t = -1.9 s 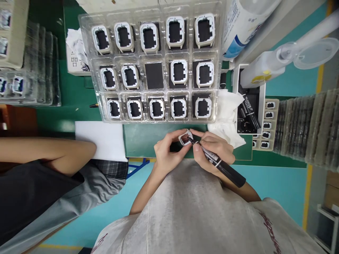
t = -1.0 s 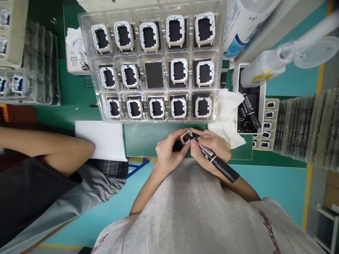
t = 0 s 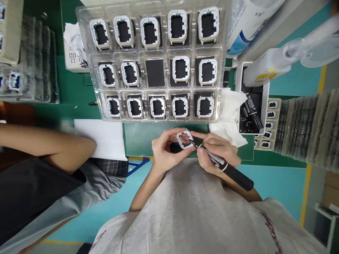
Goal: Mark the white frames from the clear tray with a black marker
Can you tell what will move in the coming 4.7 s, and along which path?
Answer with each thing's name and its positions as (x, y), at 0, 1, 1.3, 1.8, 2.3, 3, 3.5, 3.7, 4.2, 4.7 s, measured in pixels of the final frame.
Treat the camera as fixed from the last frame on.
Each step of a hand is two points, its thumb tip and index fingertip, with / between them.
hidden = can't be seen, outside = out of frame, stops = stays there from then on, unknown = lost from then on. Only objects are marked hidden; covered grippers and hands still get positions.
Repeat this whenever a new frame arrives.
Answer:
black marker: (227, 168) (226, 163) (224, 160) (237, 169) (235, 168) (228, 157) (228, 155) (228, 155) (220, 161) (215, 156)
white square frame: (185, 139) (185, 138) (187, 136) (153, 97) hidden hidden (155, 72) stops
white square frame: (180, 69) (180, 69) (180, 69) (180, 69) (180, 69) (164, 82) (188, 137) stops
left hand: (199, 148)/(185, 131) (198, 147)/(187, 129) (195, 142)/(187, 128) (166, 109)/(150, 78) (179, 76)/(174, 55) (178, 102)/(176, 61) (203, 155)/(190, 129) (201, 150)/(190, 126) (193, 141)/(187, 128) (189, 140)/(187, 129)
right hand: (198, 148)/(201, 153) (196, 145)/(203, 149) (196, 141)/(201, 145) (210, 148)/(215, 157) (209, 146)/(214, 155) (207, 147)/(211, 151) (208, 143)/(208, 148) (206, 141)/(206, 147) (195, 142)/(197, 145) (192, 138)/(193, 141)

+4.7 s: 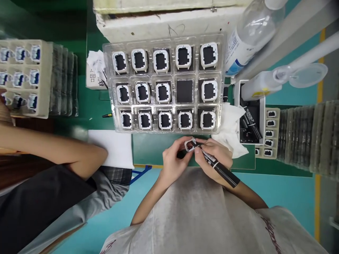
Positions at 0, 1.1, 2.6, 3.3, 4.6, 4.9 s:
black marker: (217, 166) (217, 162) (216, 164) (223, 171) (227, 171) (226, 171)
white square frame: (190, 145) (189, 145) (188, 146) (188, 146) (180, 116) (189, 91)
left hand: (192, 149)/(191, 139) (192, 149)/(189, 140) (194, 151)/(188, 139) (198, 155)/(186, 142) (185, 131)/(167, 92) (191, 98)/(194, 73)
right hand: (196, 148)/(197, 151) (195, 145)/(198, 152) (195, 147)/(198, 156) (196, 154)/(200, 160) (206, 150)/(209, 155) (207, 150)/(210, 156)

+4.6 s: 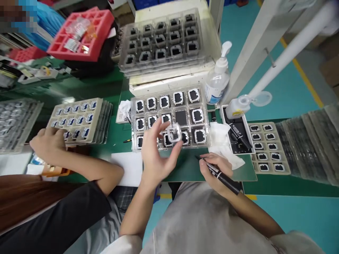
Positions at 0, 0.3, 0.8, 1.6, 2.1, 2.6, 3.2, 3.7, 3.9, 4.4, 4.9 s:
black marker: (220, 177) (220, 177) (222, 176) (224, 178) (221, 179) (215, 170) (210, 172) stops
white square frame: (174, 133) (181, 117) stops
white square frame: (197, 116) (197, 116) (200, 113) (161, 134) (188, 163) (189, 158) (189, 160) stops
left hand: (181, 144)/(164, 119) (184, 121)/(183, 107) (195, 115)/(196, 111) (168, 145)/(169, 121) (198, 168)/(189, 156) (196, 163)/(189, 153) (194, 162)/(188, 156) stops
right hand: (201, 160)/(204, 164) (201, 160)/(204, 164) (202, 159)/(205, 162) (206, 163)/(209, 165) (203, 163)/(203, 166) (194, 160)/(197, 163) (192, 159)/(193, 164) (192, 159)/(193, 164) (191, 161)/(191, 165) (192, 160)/(193, 166) (193, 160)/(194, 166)

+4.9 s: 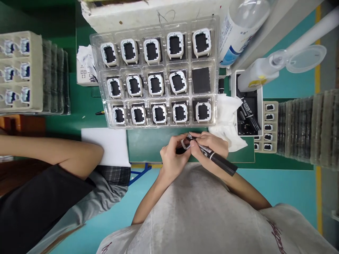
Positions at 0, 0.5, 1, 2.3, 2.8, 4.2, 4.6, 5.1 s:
black marker: (214, 157) (216, 156) (216, 157) (219, 157) (227, 163) (218, 160) (237, 167) (226, 166)
white square frame: (186, 142) (186, 142) (185, 142) (187, 143) (187, 141) (187, 142) (174, 146) (203, 76)
left hand: (190, 143)/(186, 137) (192, 144)/(186, 137) (192, 144)/(185, 137) (197, 147)/(186, 137) (200, 149)/(187, 134) (195, 146)/(188, 134) (190, 150)/(174, 129) (212, 77)/(200, 63)
right hand: (191, 142)/(193, 149) (193, 141)/(196, 149) (192, 142)/(194, 148) (193, 143)/(196, 148) (200, 148)/(203, 154) (193, 144)/(197, 149) (212, 147)/(217, 151) (202, 148)/(206, 155)

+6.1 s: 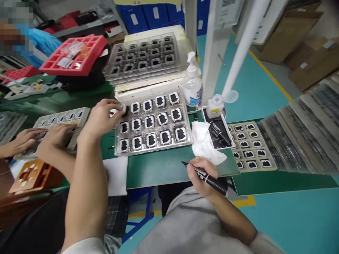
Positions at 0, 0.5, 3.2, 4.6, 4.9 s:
black marker: (206, 178) (205, 177) (198, 175) (190, 180) (193, 178)
white square frame: (114, 111) (126, 154) (172, 162) stops
left hand: (130, 111)/(122, 113) (126, 157)/(119, 148) (179, 167)/(172, 158) (178, 168)/(175, 160) (178, 168)/(175, 160)
right hand: (188, 164)/(191, 169) (186, 166)/(191, 171) (178, 165)/(179, 167) (175, 165)/(172, 167) (176, 165)/(174, 166)

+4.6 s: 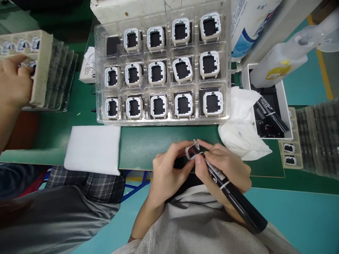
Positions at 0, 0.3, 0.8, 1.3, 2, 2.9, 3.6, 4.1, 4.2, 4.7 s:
black marker: (230, 190) (234, 185) (232, 188) (232, 186) (231, 187) (237, 186) (246, 189) (246, 194) (246, 191) (241, 187)
left hand: (195, 156)/(193, 145) (194, 156)/(193, 145) (194, 157)/(192, 146) (194, 158)/(193, 146) (196, 160)/(193, 146) (196, 160)/(194, 147) (201, 164)/(191, 145) (202, 168)/(192, 147) (202, 166)/(192, 145) (196, 158)/(193, 145)
right hand: (197, 155)/(197, 161) (197, 154)/(198, 159) (197, 155)/(197, 161) (197, 154)/(198, 162) (196, 156)/(197, 161) (199, 154)/(201, 161) (204, 160)/(209, 169) (204, 163)/(207, 170) (204, 162)/(208, 167) (202, 158)/(206, 165)

